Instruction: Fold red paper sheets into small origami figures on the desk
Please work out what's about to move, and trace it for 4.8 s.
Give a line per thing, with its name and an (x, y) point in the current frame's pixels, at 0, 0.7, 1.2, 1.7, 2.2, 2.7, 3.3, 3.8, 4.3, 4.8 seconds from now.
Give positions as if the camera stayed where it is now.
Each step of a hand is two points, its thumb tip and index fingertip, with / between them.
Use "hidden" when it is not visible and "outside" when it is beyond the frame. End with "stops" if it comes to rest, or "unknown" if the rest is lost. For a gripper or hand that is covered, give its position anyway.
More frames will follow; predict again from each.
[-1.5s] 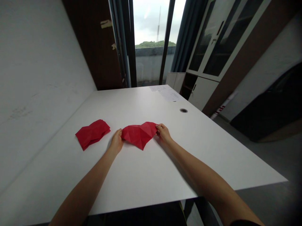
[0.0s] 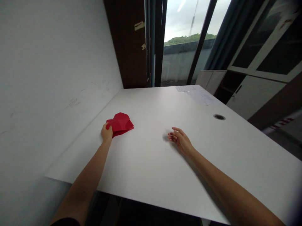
creased red paper sheet: (120, 123) (122, 122) (120, 122) (115, 122) (110, 124) stops
left hand: (111, 126)/(108, 122) (125, 128)/(127, 121) (126, 131)/(124, 123) (124, 128)/(120, 123) (134, 131)/(134, 125) (151, 149)/(152, 136) (151, 150)/(152, 137) (152, 147)/(153, 135) unknown
right hand: (173, 131)/(173, 129) (173, 132)/(172, 129) (173, 132)/(173, 129) (173, 132)/(172, 130) (166, 140)/(164, 137) (163, 147)/(161, 136) (162, 149)/(159, 137) (162, 150)/(161, 137) unknown

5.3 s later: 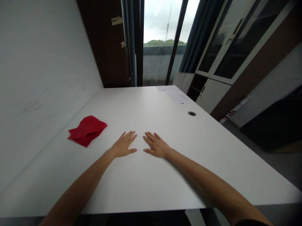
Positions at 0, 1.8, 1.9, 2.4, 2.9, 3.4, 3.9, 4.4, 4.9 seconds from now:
creased red paper sheet: (88, 129) hidden hidden (130, 126) (143, 134) (142, 137) (146, 139) (142, 141) (143, 140)
right hand: (145, 152)/(144, 137) (149, 142)/(146, 137) (150, 142)/(146, 138) (151, 134)/(148, 132) (159, 127)/(153, 130) (155, 133)/(153, 131) (158, 133)/(157, 131) (155, 138)/(155, 136) (156, 135)/(155, 133)

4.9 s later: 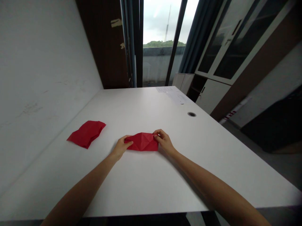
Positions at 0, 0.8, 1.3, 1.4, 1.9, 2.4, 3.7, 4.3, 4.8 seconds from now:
left hand: (134, 142)/(133, 137) (135, 146)/(138, 142) (141, 148)/(142, 143) (141, 148)/(143, 145) (138, 144)/(139, 144) (138, 144)/(139, 144) (131, 139)/(138, 137) (138, 141)/(140, 137) (141, 144)/(141, 137)
right hand: (155, 136)/(154, 134) (153, 136)/(152, 136) (152, 137)/(150, 137) (152, 137)/(150, 138) (149, 142)/(147, 140) (149, 141)/(147, 140) (149, 148)/(145, 147) (147, 146)/(149, 149) (149, 142)/(151, 143)

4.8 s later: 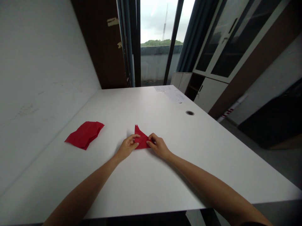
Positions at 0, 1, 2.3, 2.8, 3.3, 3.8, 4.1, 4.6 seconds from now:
creased red paper sheet: (142, 139) (149, 156) (144, 146) (144, 146) (144, 146) (148, 147) (147, 149) (143, 151)
left hand: (140, 144)/(140, 137) (144, 156)/(150, 148) (140, 146)/(140, 132) (141, 146)/(141, 133) (142, 146)/(140, 133) (146, 148)/(142, 134) (144, 146)/(142, 135) (141, 144)/(141, 136)
right hand: (148, 142)/(150, 142) (151, 137)/(152, 140) (148, 142)/(148, 145) (148, 144)/(149, 146) (144, 148)/(142, 143) (148, 143)/(149, 143) (149, 144)/(150, 144) (148, 147)/(148, 145)

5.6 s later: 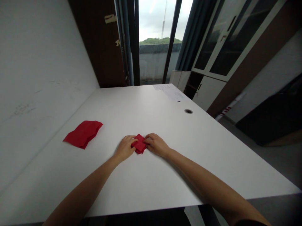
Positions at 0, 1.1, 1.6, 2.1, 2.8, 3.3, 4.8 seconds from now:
creased red paper sheet: (140, 144) (142, 147) (142, 147) (142, 152) (141, 147) (140, 135) (141, 137)
left hand: (135, 146)/(139, 141) (138, 146)/(138, 143) (138, 146)/(138, 143) (139, 142)/(139, 145) (137, 138)/(137, 142) (132, 136)/(132, 138) (138, 141)/(135, 139)
right hand: (146, 146)/(143, 143) (146, 143)/(148, 141) (146, 142)/(146, 142) (145, 144)/(143, 142) (147, 138)/(149, 142) (150, 136)/(146, 135) (147, 139)/(149, 142)

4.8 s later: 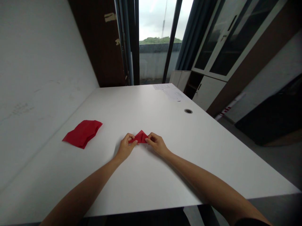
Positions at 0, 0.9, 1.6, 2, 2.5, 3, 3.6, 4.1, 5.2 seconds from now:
creased red paper sheet: (141, 137) (137, 144) (139, 144) (140, 142) (141, 143) (143, 141) (144, 139) (141, 141) (141, 138)
left hand: (137, 141)/(135, 139) (137, 139)/(135, 144) (135, 138)/(135, 141) (135, 138)/(136, 140) (137, 138)/(139, 140) (138, 139)/(140, 140) (142, 142)/(138, 130) (138, 141)/(141, 133) (138, 139)/(139, 138)
right hand: (146, 139)/(149, 142) (145, 140)/(147, 145) (149, 135)/(149, 141) (147, 137)/(146, 143) (143, 145)/(142, 145) (144, 141)/(142, 140) (147, 139)/(146, 138) stops

